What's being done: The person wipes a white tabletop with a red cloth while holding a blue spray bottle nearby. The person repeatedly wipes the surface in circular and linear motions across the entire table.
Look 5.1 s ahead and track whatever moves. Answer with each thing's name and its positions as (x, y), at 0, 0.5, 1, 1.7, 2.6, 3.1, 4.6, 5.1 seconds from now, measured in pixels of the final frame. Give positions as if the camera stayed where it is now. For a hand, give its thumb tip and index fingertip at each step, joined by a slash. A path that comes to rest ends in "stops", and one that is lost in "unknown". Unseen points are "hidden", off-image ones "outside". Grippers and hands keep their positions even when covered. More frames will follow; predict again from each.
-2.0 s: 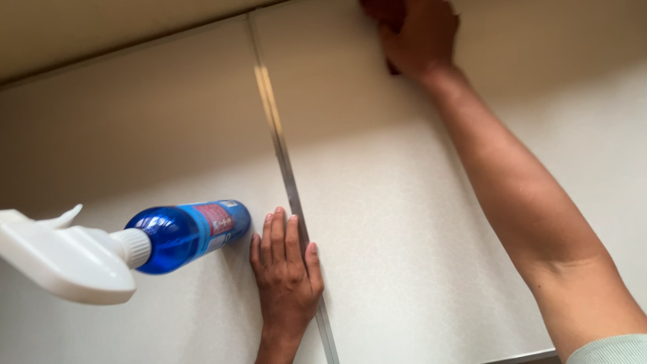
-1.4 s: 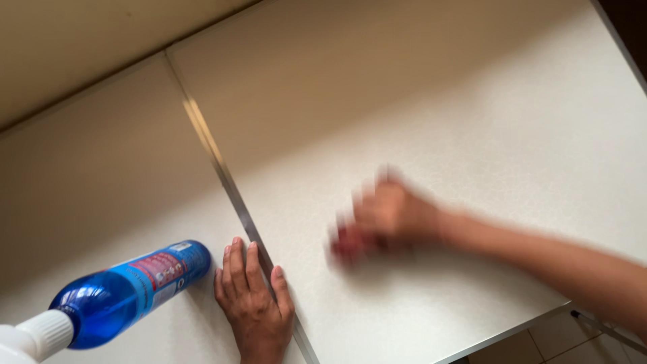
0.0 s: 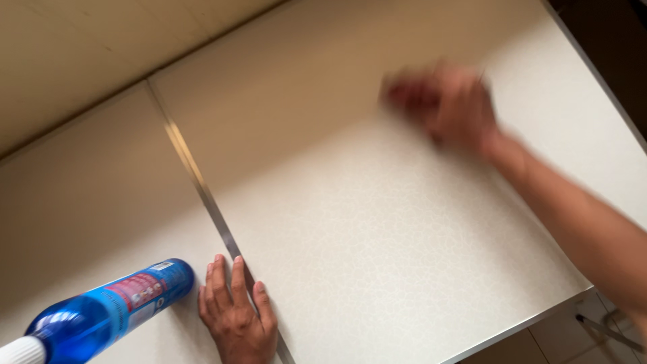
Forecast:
red cloth: (419, 101) (454, 123) (453, 206) (429, 248) (316, 325) (311, 321) (207, 297) (202, 358)
blue spray bottle: (96, 317) (96, 317) (96, 317) (96, 317) (191, 156) (268, 83) (252, 186) (252, 186)
left hand: (258, 285)/(237, 260) (257, 285)/(236, 262) (257, 285)/(232, 263) (261, 277)/(240, 254) (236, 177)/(176, 169) (308, 134)/(253, 105) outside outside
right hand: (397, 104)/(407, 94) (433, 133)/(439, 124) (433, 205)/(439, 192) (415, 255)/(423, 246) (315, 336)/(303, 312) (306, 331)/(296, 308) (215, 291)/(189, 301) (211, 354)/(188, 360)

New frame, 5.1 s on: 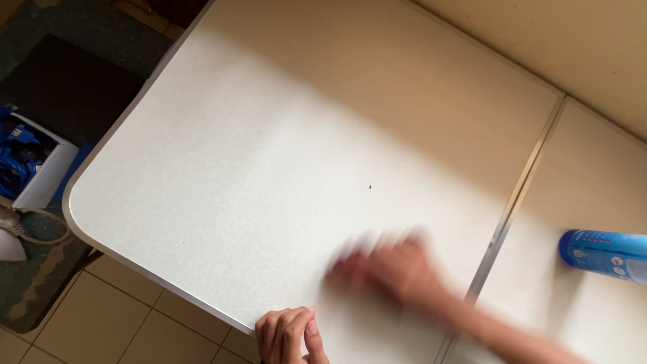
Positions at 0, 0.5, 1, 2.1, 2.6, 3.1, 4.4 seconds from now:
red cloth: (359, 266) (440, 97) (317, 288) (295, 251) (295, 130) (326, 39) (169, 155)
left hand: (308, 320)/(310, 312) (319, 323)/(319, 317) (317, 329)/(314, 321) (271, 331)/(230, 330) (262, 327)/(214, 322) (262, 326)/(217, 321) (264, 321)/(222, 314)
right hand: (364, 271)/(352, 255) (445, 86)/(438, 89) (314, 299)/(310, 272) (314, 254)/(294, 230) (299, 133)/(289, 132) (326, 43)/(316, 42) (173, 157)/(156, 149)

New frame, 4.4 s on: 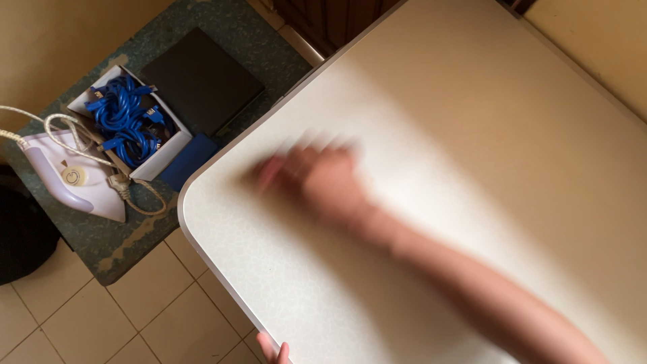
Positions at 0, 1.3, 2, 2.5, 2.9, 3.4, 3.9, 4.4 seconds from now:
red cloth: (285, 174) (486, 128) (464, 348) outside (508, 293) (408, 302) (562, 144) (285, 233)
left hand: (324, 351)/(286, 330) (326, 351)/(291, 331) (334, 354)/(301, 338) (335, 356)/(308, 339) (335, 360)/(309, 341) (322, 361)/(305, 342) (322, 361)/(305, 338) (374, 357)/(330, 326)
right hand: (288, 176)/(276, 166) (471, 138)/(456, 133) (480, 355)/(469, 331) outside/(510, 358) (520, 300)/(513, 282) (420, 306)/(416, 289) (565, 142)/(561, 148) (302, 235)/(300, 214)

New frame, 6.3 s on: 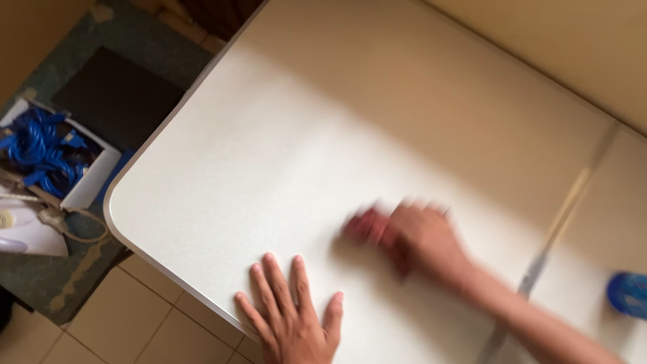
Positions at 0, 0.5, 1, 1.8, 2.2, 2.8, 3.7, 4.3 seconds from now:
red cloth: (376, 231) (445, 264) (474, 234) (421, 246) (338, 189) (324, 58) (290, 19) (274, 114)
right hand: (394, 236)/(388, 213) (457, 267)/(443, 260) (478, 228)/(453, 218) (427, 246)/(412, 230) (343, 194)/(340, 185) (308, 70)/(302, 64) (287, 23)/(294, 21) (282, 119)/(269, 107)

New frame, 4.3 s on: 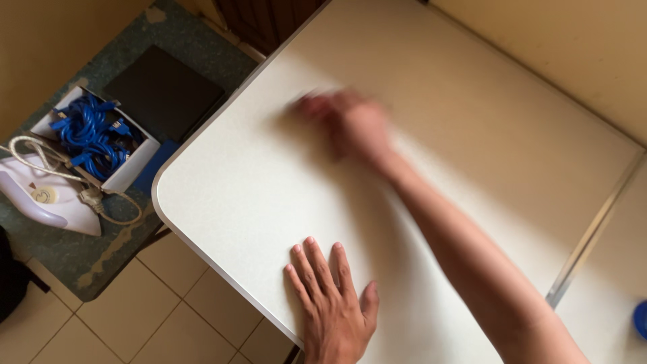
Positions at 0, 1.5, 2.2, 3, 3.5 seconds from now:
red cloth: (321, 111) outside (409, 336) (360, 231) (407, 72)
left hand: (370, 282)/(332, 245) (383, 297)/(341, 256) (369, 287)/(343, 250) (370, 285)/(344, 246) (369, 280)/(338, 243)
right hand: (328, 116)/(318, 104) outside (412, 344)/(405, 315) (373, 240)/(365, 222) (404, 82)/(404, 78)

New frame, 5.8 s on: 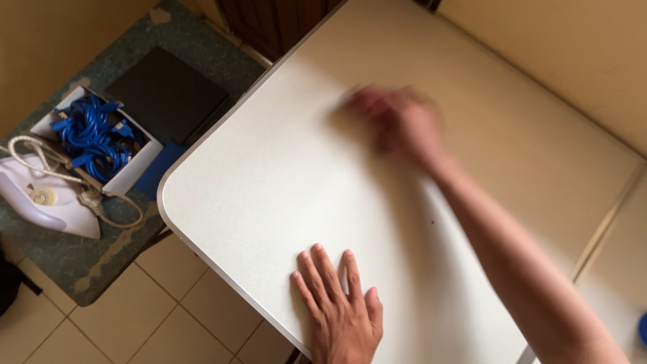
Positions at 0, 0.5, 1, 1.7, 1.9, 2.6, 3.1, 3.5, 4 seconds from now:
red cloth: (376, 106) (393, 280) (557, 168) (544, 223) (572, 189) (555, 150) (362, 211) (416, 78) (290, 144)
left hand: (371, 287)/(342, 250) (377, 292)/(349, 249) (382, 296)/(354, 256) (383, 296)/(354, 258) (383, 295)/(354, 256) (387, 294)/(359, 253) (393, 296)/(359, 259) stops
right hand: (378, 122)/(369, 115) (413, 286)/(401, 255) (540, 185)/(543, 158) (543, 239)/(534, 222) (555, 205)/(558, 179) (539, 165)/(537, 153) (378, 217)/(370, 198) (403, 92)/(392, 88) (302, 147)/(300, 134)

